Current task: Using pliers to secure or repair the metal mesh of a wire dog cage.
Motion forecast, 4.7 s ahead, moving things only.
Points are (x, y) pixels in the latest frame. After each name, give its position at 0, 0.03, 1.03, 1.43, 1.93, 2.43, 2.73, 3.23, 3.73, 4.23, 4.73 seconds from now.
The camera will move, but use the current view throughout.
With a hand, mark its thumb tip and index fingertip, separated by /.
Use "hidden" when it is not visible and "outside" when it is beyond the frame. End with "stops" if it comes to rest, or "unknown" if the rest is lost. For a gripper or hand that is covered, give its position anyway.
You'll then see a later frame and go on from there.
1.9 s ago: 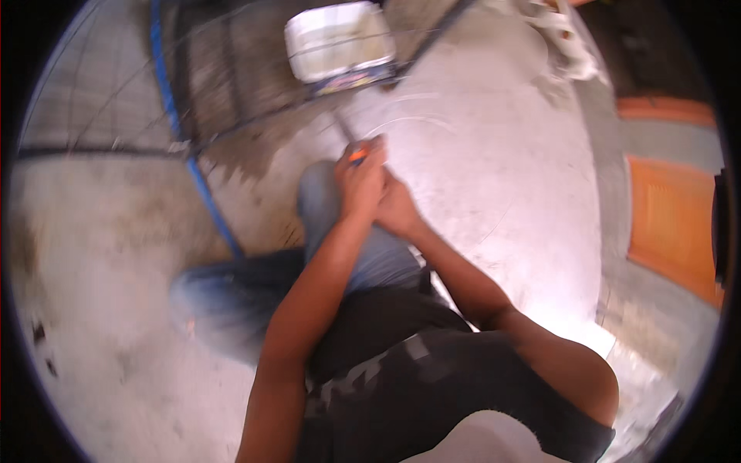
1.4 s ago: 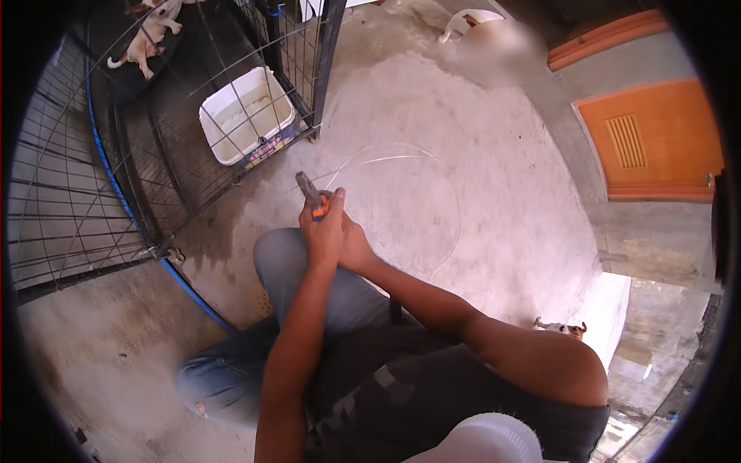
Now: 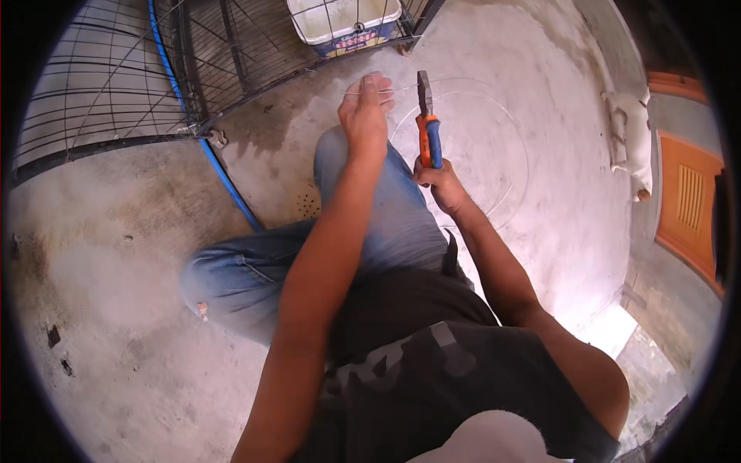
orange and blue pliers: (427, 122) (429, 122) (459, 121) (457, 154) (443, 143) stops
coil of thin wire: (463, 156) (467, 156) (468, 153) (488, 189) (468, 165) stops
short piece of wire: (373, 93) (375, 91) (283, 96) (119, 140) (101, 135) (141, 164) (172, 185) (278, 129) (322, 113) (299, 124) (317, 103)
black wire cage door: (98, 110) (98, 110) (98, 110) (98, 110) (112, 114) (178, 135) (194, 142) (157, 134) stops
black wire cage door: (424, 14) (424, 14) (424, 14) (424, 14) outside outside outside (347, 13) stops
left hand: (389, 81)/(393, 84) (379, 78)/(386, 80) (270, 91)/(282, 93) (112, 158)/(116, 150) (89, 142)/(99, 130) (118, 148)/(124, 127) (174, 172)/(186, 163) (276, 122)/(283, 126) (247, 115)/(271, 121) (248, 121)/(263, 120) (250, 121)/(268, 119)
right hand: (417, 176)/(425, 175) (417, 178)/(425, 176) (454, 161)/(455, 167) (450, 178)/(466, 179) outside outside outside (299, 136)/(295, 129) (335, 117)/(333, 115) (309, 130)/(309, 122) (327, 105)/(325, 99)

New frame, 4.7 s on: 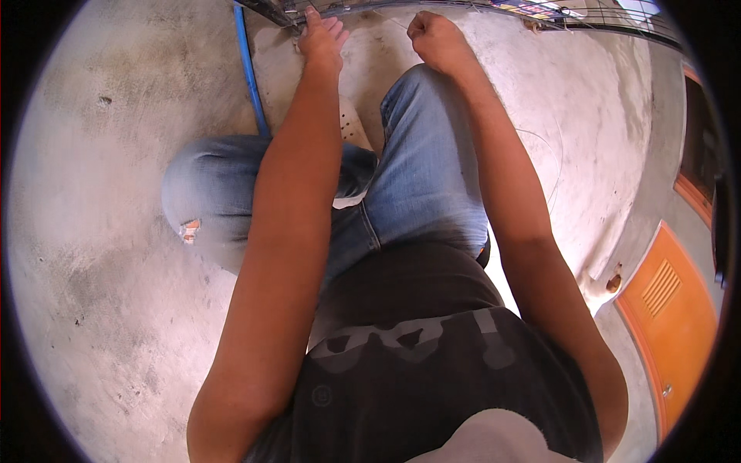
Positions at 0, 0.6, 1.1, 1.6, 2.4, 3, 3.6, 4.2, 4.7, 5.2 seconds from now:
short piece of wire: (405, 25) (393, 43) (376, 23) (385, 16) (397, 14) (386, 19) (386, 16) (386, 15) (382, 12) (390, 17)
left hand: (310, 11)/(326, 18) (310, 10)/(330, 14) (306, 7)/(330, 14) (379, 4)/(375, 1) (398, 7)/outside (385, 8)/outside (376, 17)/outside (380, 18)/outside (380, 16)/outside (387, 8)/(385, 14)
right hand: (416, 33)/(414, 26) (400, 44)/(397, 40) (384, 23)/(381, 17) (383, 20)/(378, 17) (386, 17)/(382, 14) (386, 22)/(384, 20) (386, 18)/(381, 16) stops

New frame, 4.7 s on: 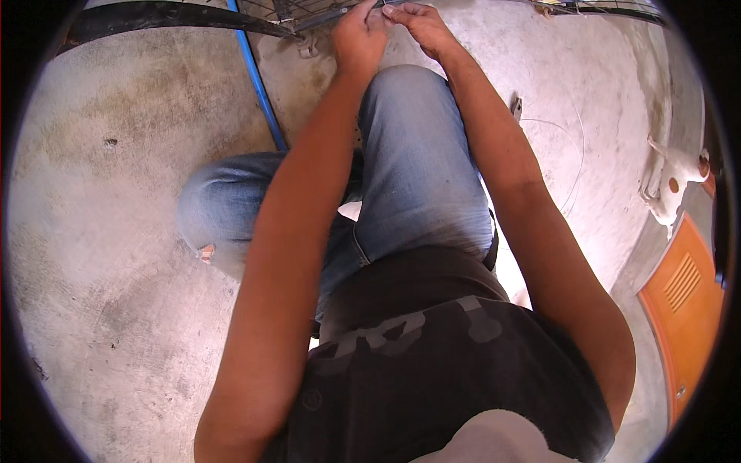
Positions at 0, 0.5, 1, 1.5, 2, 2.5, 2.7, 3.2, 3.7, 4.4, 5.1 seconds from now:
orange and blue pliers: (518, 112) (518, 112) (518, 112) (518, 112) (518, 112) (518, 112) (518, 112) (518, 112) (518, 112) (515, 128) (517, 131)
short piece of wire: (382, 9) (392, 14) (405, 14) (389, 12) (395, 13) (376, 13) (376, 12) (380, 12) (380, 6) (378, 5) hidden
left hand: (380, 15)/outside (387, 4)/(387, 10) (396, 12)/(389, 12) (390, 13)/(384, 7) (396, 12)/(393, 12) (369, 11)/(364, 5) (375, 4)/outside outside (379, 0)/outside (372, 0)/outside (368, 8)/(365, 2)
right hand: (384, 12)/(385, 20) (390, 12)/(386, 15) (400, 13)/(398, 13) (392, 6)/(404, 11) (402, 15)/(397, 11) (392, 6)/(381, 11) (386, 5)/(376, 9) (388, 5)/(373, 8) (383, 7)/(379, 14) (501, 125)/(514, 124) (497, 147)/(511, 140)

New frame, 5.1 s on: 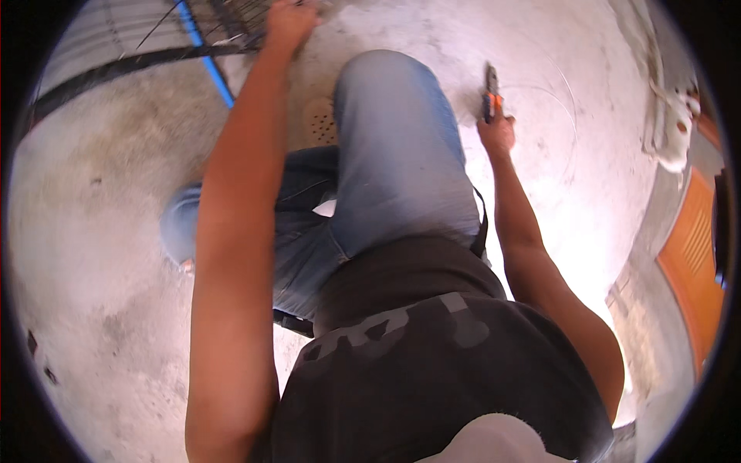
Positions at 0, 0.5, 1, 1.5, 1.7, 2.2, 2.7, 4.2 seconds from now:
orange and blue pliers: (493, 98) (446, 24) (336, 43) (341, 39) (341, 40) (337, 41) (343, 39) (358, 41)
left hand: (313, 7)/(310, 2) (308, 1)/outside (334, 28)/(330, 34) (371, 27)/(364, 45) (364, 18)/(367, 41) (360, 18)/(337, 33) (372, 18)/(364, 37) (382, 16)/(379, 26)
right hand: (481, 120)/(495, 111) (467, 63)/(452, 52) (388, 54)/(382, 60) (381, 61)/(376, 66) (383, 64)/(377, 66) (369, 67)/(365, 68) (372, 61)/(363, 64) (378, 67)/(386, 55)

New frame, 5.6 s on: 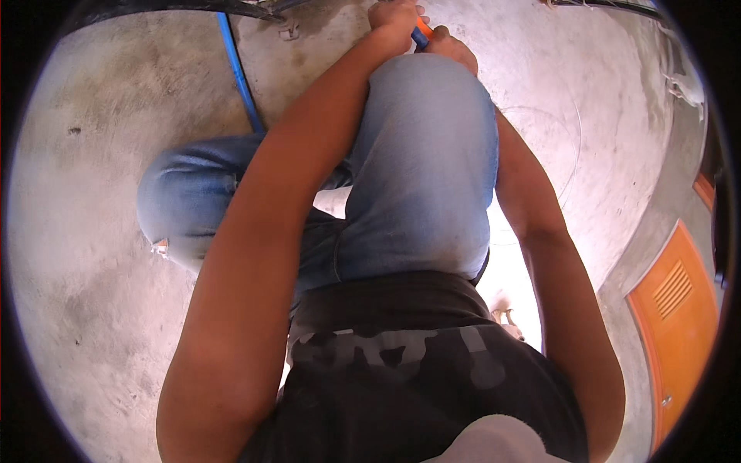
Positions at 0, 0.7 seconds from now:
orange and blue pliers: (417, 29) (400, 24)
right hand: (415, 49)/(437, 41) (397, 55)/(397, 57)

